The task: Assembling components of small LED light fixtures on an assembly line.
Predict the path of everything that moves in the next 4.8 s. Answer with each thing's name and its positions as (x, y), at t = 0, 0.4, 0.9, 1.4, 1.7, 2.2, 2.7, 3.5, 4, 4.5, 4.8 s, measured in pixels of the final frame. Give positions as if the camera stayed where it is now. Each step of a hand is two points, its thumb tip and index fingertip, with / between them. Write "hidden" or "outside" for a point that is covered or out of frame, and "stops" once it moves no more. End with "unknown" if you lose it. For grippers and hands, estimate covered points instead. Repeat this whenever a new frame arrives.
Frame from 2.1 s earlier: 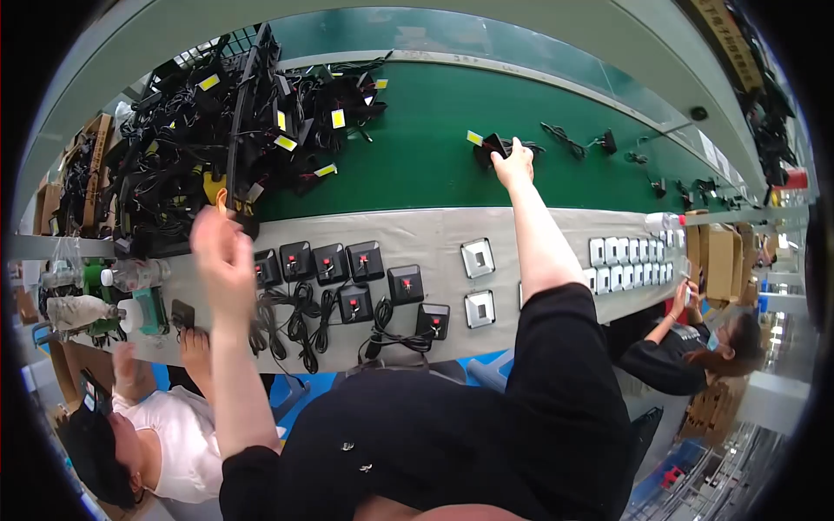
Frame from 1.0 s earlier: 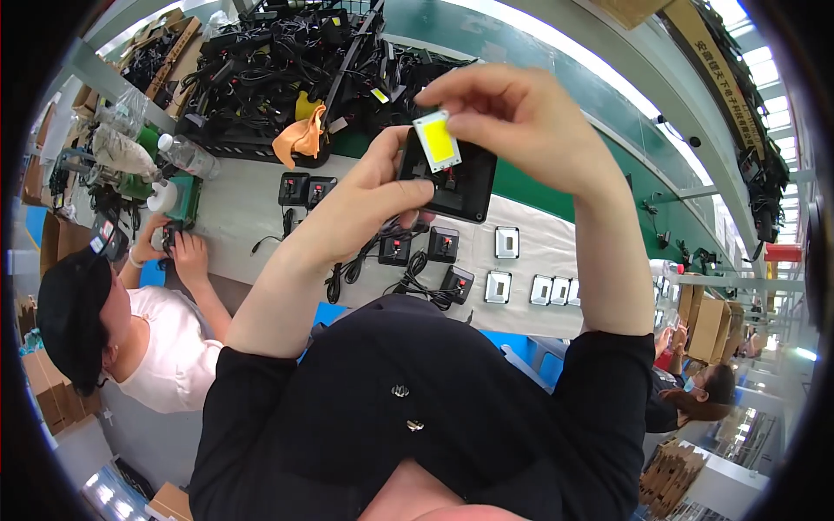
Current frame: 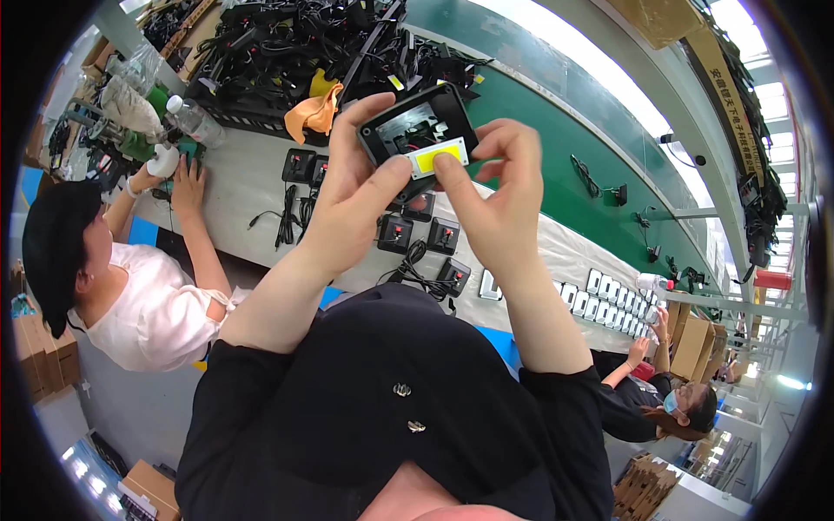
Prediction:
black LED light housing with cable: (420, 137) (423, 181) (413, 189) (399, 186) (407, 175) (419, 181) (424, 134) (364, 3) stops
black LED light housing with cable: (467, 78) (467, 78) (467, 78) (467, 78) (467, 78) (467, 78) (467, 78) (463, 91) (480, 115) (497, 147) (491, 167)
left hand: (398, 148)/(389, 96) (373, 166)/(409, 115) (357, 171)/(387, 105) (378, 213)/(390, 126) (382, 192)/(388, 131) (404, 180)/(404, 144) (415, 131)/(416, 96) (342, 136)/(341, 124) (399, 183)/(405, 178) (461, 121)/(478, 122) (456, 129)/(484, 120)
right hand: (448, 163)/(481, 145) (436, 217)/(436, 192) (417, 218)/(420, 191) (410, 226)/(402, 186) (432, 182)/(436, 143) (429, 177)/(422, 171) (436, 138)/(426, 138) (456, 116)/(465, 101) (478, 132)/(483, 130) (517, 181)/(528, 155) (523, 117)/(500, 77)

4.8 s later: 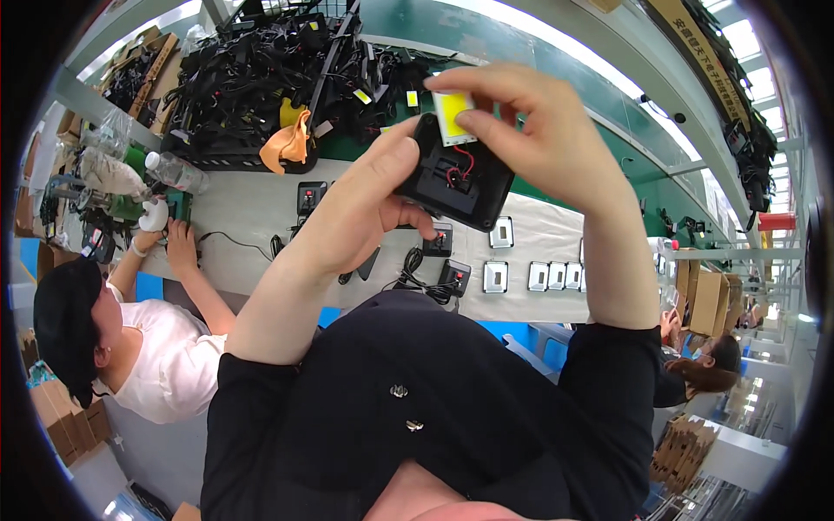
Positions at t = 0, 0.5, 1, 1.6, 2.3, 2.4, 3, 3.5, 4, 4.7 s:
black LED light housing with cable: (456, 173) (389, 143) (402, 196) (429, 227) (400, 188) (400, 190) (308, 85) (315, 28) (315, 28) hidden
black LED light housing with cable: (585, 148) (585, 148) (585, 148) (585, 148) (585, 148) (585, 148) (585, 148) (585, 148) (473, 127) (344, 161)
left hand: (408, 147)/(440, 127) (330, 152)/(359, 123) (293, 145)/(380, 150) (296, 156)/(397, 195) (352, 223)/(356, 152) (351, 218)/(352, 150) (293, 83)/(282, 53) (281, 179)/(276, 158) (388, 178)/(418, 194) (365, 237)/(362, 125)
right hand: (474, 119)/(441, 84) (459, 163)/(448, 132) (446, 215)/(407, 200) (422, 261)/(373, 257) (414, 178)/(405, 128) (381, 205)/(370, 180) (457, 167)/(446, 152) (516, 147)/(534, 127) (505, 157)/(503, 144) (471, 88)/(439, 4)

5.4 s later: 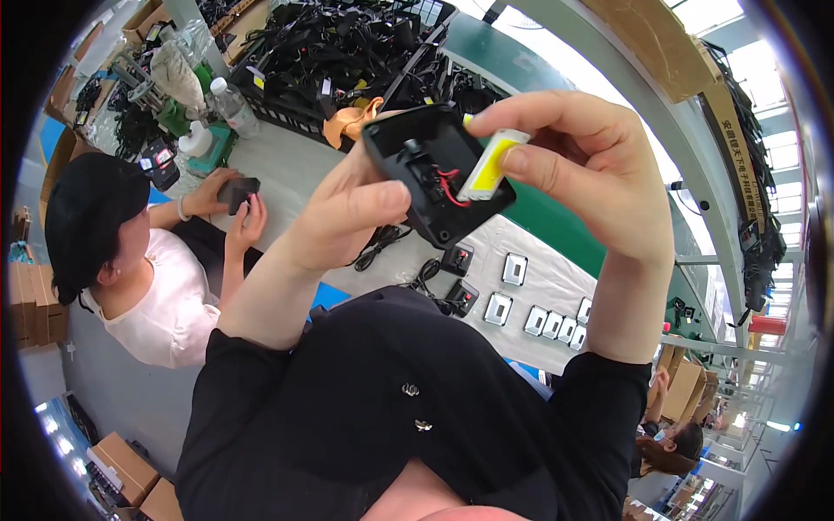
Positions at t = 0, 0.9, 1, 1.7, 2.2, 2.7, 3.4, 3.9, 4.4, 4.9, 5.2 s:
black LED light housing with cable: (438, 175) (462, 186) (456, 182) (468, 208) (469, 219) (443, 208) (433, 195) outside (416, 15) stops
black LED light housing with cable: (486, 105) (486, 105) (486, 105) (486, 105) (486, 105) (486, 105) (486, 105) (486, 105) (486, 105) (520, 126) (552, 138)
left hand: (398, 184)/(441, 120) (424, 129)/(444, 146) (407, 112)/(434, 118) (453, 262)/(445, 131) (454, 297)/(435, 138) (420, 226)/(426, 128) (442, 179)/(424, 123) outside (384, 126)/(385, 126) (402, 204)/(405, 207) (500, 155)/(497, 136)
right hand: (503, 163)/(482, 126) (460, 186)/(442, 121) (475, 169)/(469, 119) (480, 230)/(473, 200) (481, 252)/(464, 217) (476, 277)/(452, 202) (462, 201)/(467, 164) (559, 256)/(553, 239) (485, 144)/(504, 130) (522, 142)/(524, 141) (550, 179)/(557, 173)

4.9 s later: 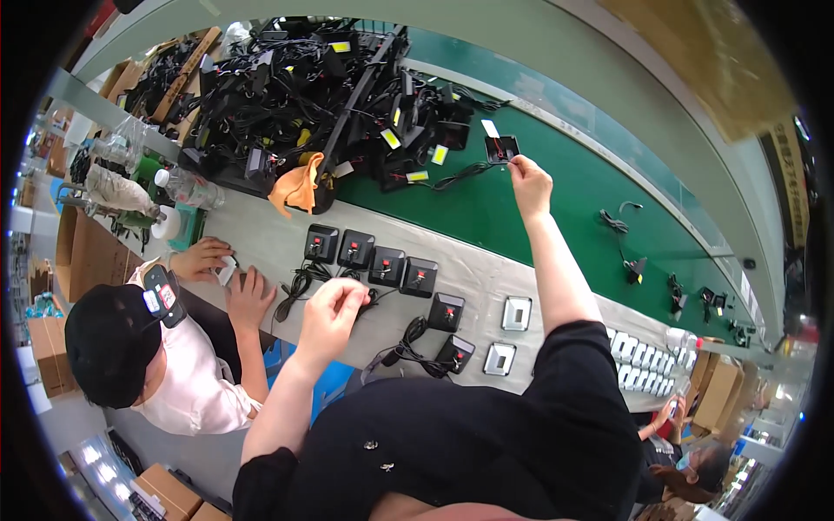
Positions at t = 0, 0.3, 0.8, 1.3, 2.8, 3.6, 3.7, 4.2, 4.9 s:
black LED light housing with cable: (502, 148) (503, 232) (375, 427) (315, 390) (206, 456) (185, 499) (193, 514) (217, 499) (318, 489)
left hand: (359, 292)/(365, 292) (432, 259)/(442, 212) (407, 365)/(433, 293) (348, 331)/(347, 305) (227, 374)/(256, 280) (218, 460)/(214, 335) (228, 471)/(213, 347) (257, 422)/(223, 365) (353, 394)/(362, 387)
right hand: (509, 164)/(511, 163) (517, 257)/(524, 253) (434, 436)/(401, 432) (361, 414)/(283, 410) (331, 410)/(300, 423) (293, 423)/(250, 435) (299, 432)/(257, 443) (325, 429)/(269, 426) (375, 398)/(377, 362)

